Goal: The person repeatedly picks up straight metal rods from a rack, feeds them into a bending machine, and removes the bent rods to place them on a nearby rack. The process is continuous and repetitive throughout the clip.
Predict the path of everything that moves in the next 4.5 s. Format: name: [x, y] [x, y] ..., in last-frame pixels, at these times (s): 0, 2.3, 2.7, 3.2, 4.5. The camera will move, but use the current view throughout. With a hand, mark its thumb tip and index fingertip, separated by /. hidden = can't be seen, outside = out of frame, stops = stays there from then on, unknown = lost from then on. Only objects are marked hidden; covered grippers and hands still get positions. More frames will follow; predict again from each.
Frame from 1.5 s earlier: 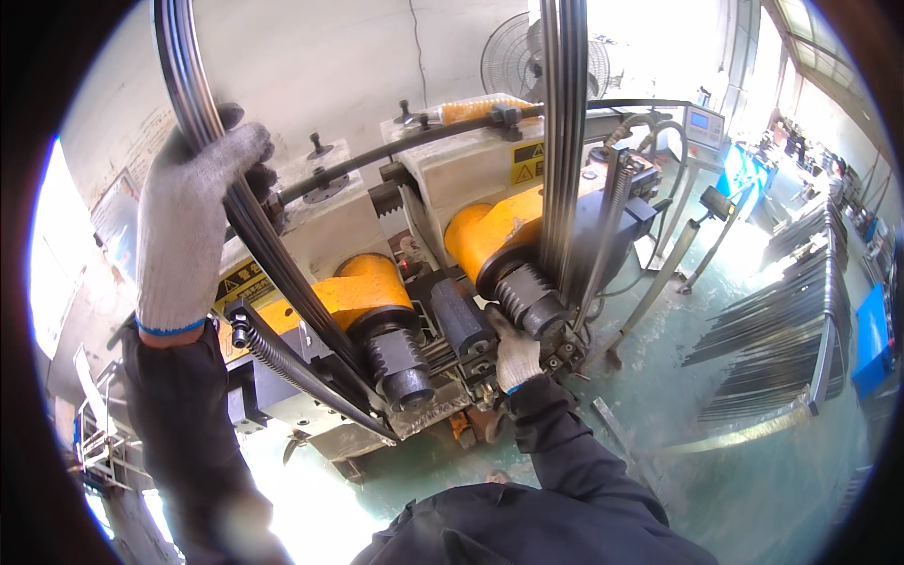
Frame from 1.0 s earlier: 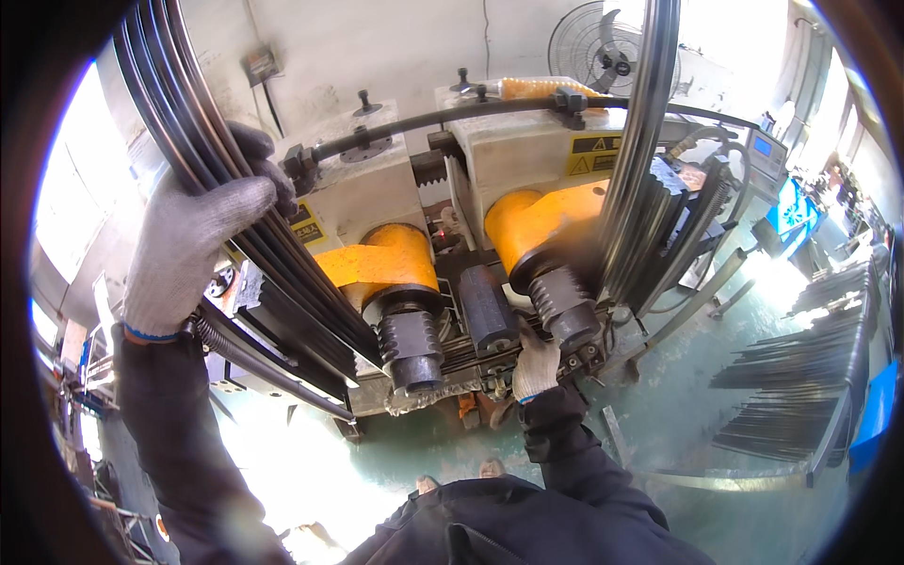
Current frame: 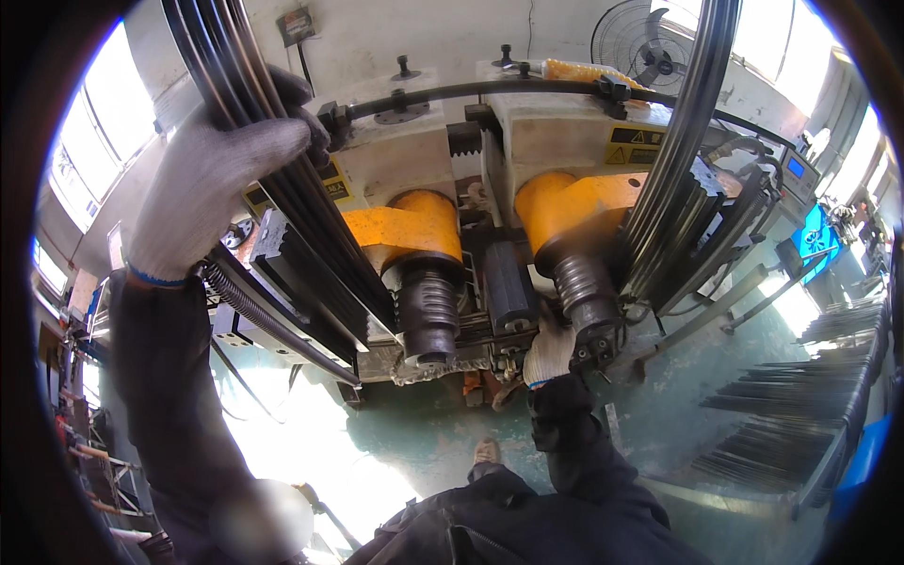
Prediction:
left hand: [290, 135]/[294, 100] outside outside outside outside
right hand: [537, 308]/[537, 293] [425, 513]/[422, 494] [277, 564]/[262, 542] [275, 555]/[270, 541] [402, 535]/[405, 519]

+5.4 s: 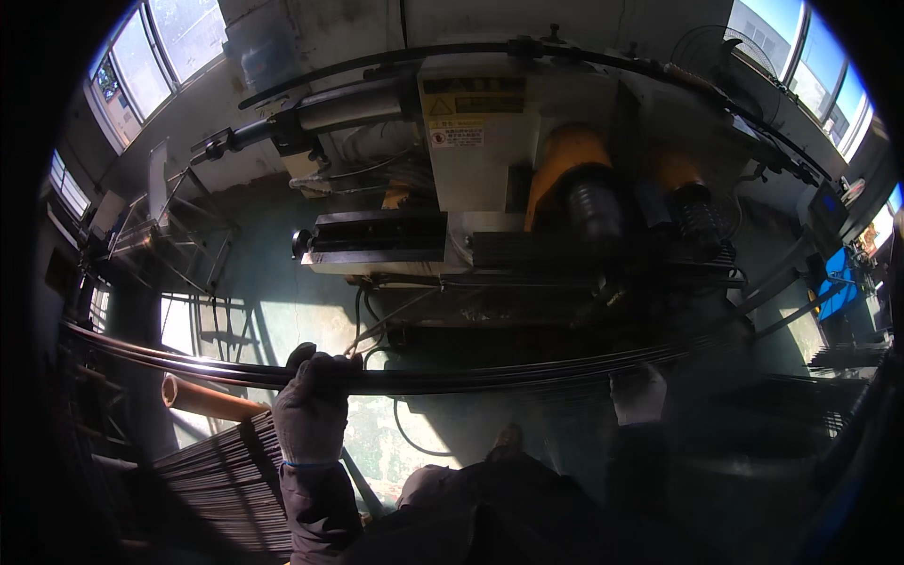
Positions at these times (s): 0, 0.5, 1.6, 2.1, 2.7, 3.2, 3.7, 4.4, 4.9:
bunch of dark metal rods: [452, 379] [557, 299] [613, 261] [592, 277] [519, 253] [472, 260] [568, 271] [564, 332] [548, 298]
left hand: [303, 363]/[308, 343] [281, 276]/[295, 270] [367, 230]/[382, 232] [346, 244]/[358, 238] [339, 249]/[356, 240] [223, 252]/[230, 248] [213, 253]/[229, 249] [381, 309]/[383, 310] [414, 302]/[412, 299]
right hand: [642, 360]/[632, 356] [689, 290]/[682, 292] [648, 263]/[648, 260] [645, 333]/[636, 333] [602, 373]/[600, 366] [571, 434]/[571, 430] [564, 419]/[571, 413] [596, 387]/[603, 376] [603, 340]/[604, 340]

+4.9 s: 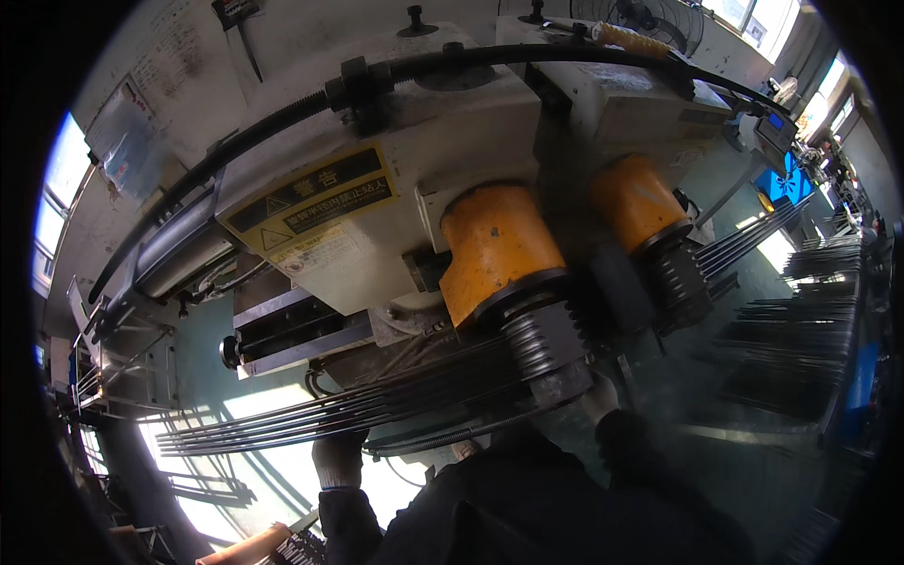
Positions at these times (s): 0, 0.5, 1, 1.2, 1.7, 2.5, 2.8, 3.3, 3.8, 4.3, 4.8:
bunch of dark metal rods: [501, 367] [577, 322] [579, 338] [587, 333] [600, 348] [612, 352] [606, 352] [609, 350] [617, 359] [599, 355] [604, 349]
left hand: [362, 430]/[358, 424] [311, 427]/[307, 416] [208, 426]/[211, 396] [131, 391]/[145, 355] [101, 181]/[123, 110] [631, 26]/outside [612, 19]/outside [605, 27]/outside outside outside outside
right hand: [574, 381]/[575, 377] [638, 345]/[639, 330] [638, 297]/[625, 284] [634, 289]/[623, 277] [610, 281]/[606, 267] [610, 292]/[608, 271] [610, 299]/[601, 272] [608, 293]/[604, 270] [613, 287]/[610, 274] [597, 296]/[596, 275] [600, 303]/[592, 281]

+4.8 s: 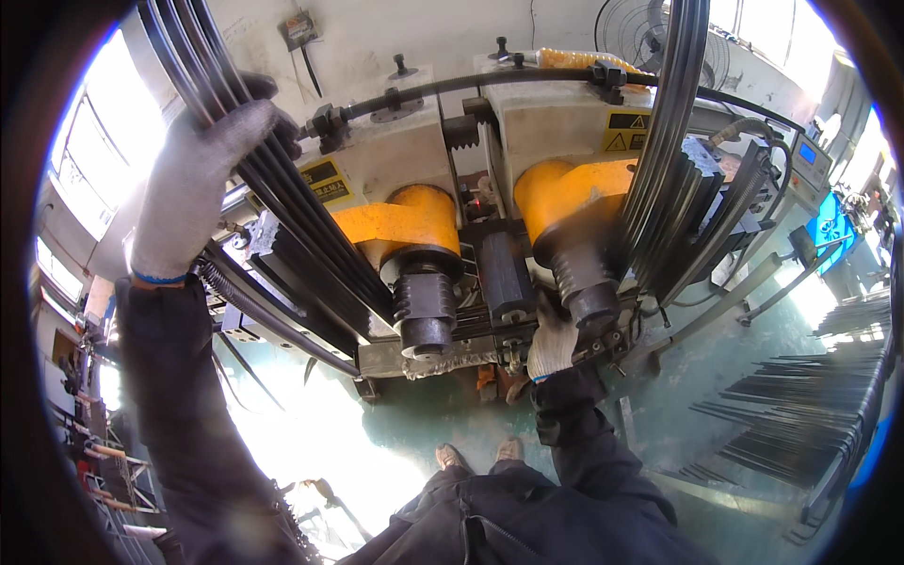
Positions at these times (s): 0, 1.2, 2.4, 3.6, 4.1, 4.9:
bunch of dark metal rods: [473, 319] [631, 539] hidden hidden hidden hidden
bunch of dark metal rods: hidden hidden hidden hidden outside [227, 555]
left hand: [258, 103]/[271, 96] [430, 491]/[433, 491] [540, 559]/[535, 549] outside outside outside
right hand: [543, 309]/[538, 288] [768, 539]/[775, 526] [851, 442]/[857, 435] outside/[291, 559] outside [279, 548]/[291, 537]

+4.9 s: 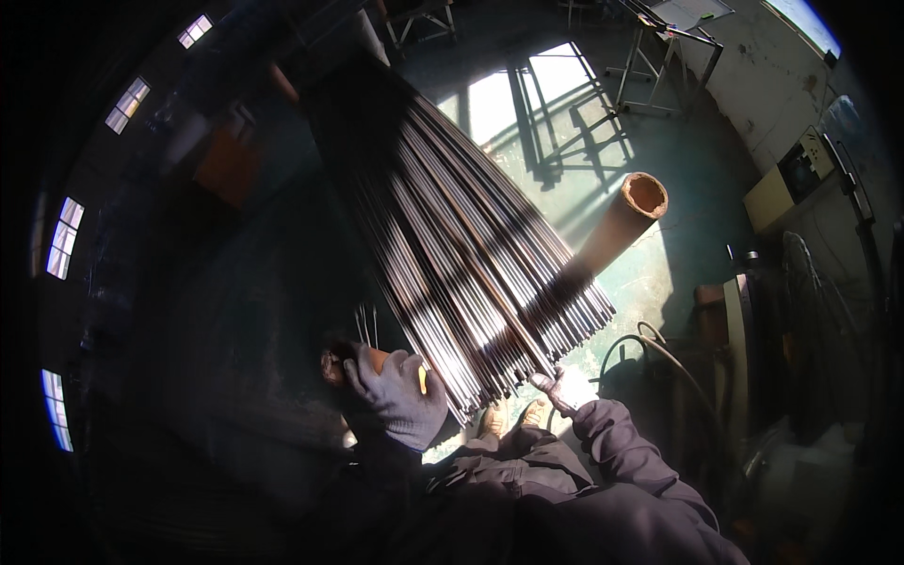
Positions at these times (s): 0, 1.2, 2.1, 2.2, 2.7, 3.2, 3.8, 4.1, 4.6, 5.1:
bunch of dark metal rods: [459, 247] outside [758, 556] [755, 557] outside outside [764, 555] [766, 535] [765, 501] [743, 554]
left hand: [431, 371]/[414, 361] [738, 518]/[748, 505] [795, 446]/[793, 451] [796, 453]/[793, 459] [804, 430]/[800, 438] [802, 423]/[801, 431] [798, 457]/[796, 465] [800, 357]/[801, 367] [771, 233]/[769, 229] [773, 224]/[776, 233]
right hand: [533, 379]/[551, 388] outside outside outside outside outside outside outside outside/[631, 564] outside

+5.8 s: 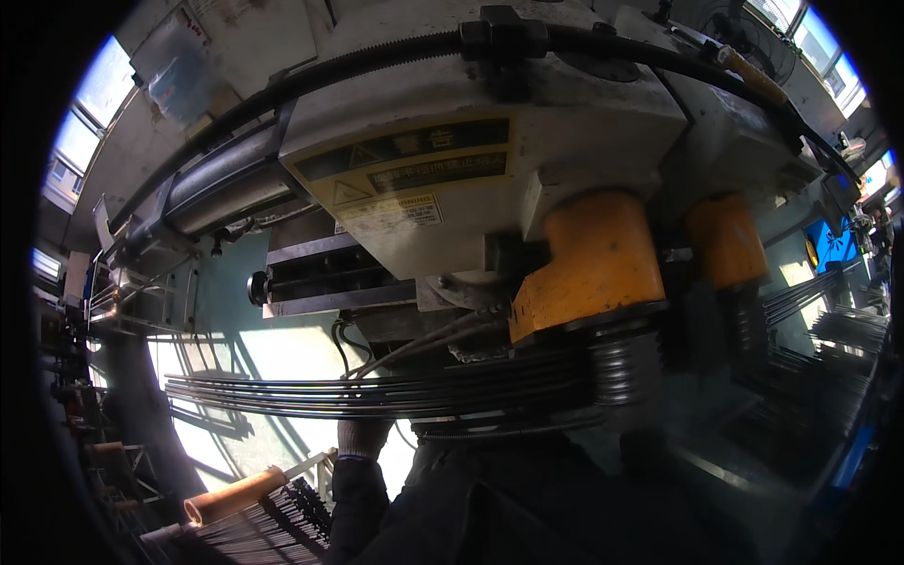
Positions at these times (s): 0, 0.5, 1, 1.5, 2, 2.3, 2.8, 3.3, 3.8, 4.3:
bunch of dark metal rods: [572, 381] [565, 343] [635, 327] [645, 345] [673, 373] [666, 373] [651, 355] [661, 362] [667, 368] [667, 375]
left hand: [385, 402]/[381, 399] [385, 410]/[384, 406] [292, 387]/[303, 383] [199, 384]/[206, 348] [98, 324]/[112, 197] unknown
right hand: [612, 401]/[611, 397] [614, 413]/[613, 410] [694, 355]/[684, 341] [695, 318]/[684, 306] [684, 304]/[680, 288] [668, 309]/[673, 287] [670, 309]/[672, 286] [671, 311]/[677, 286] [667, 316]/[686, 287] [673, 304]/[670, 289]

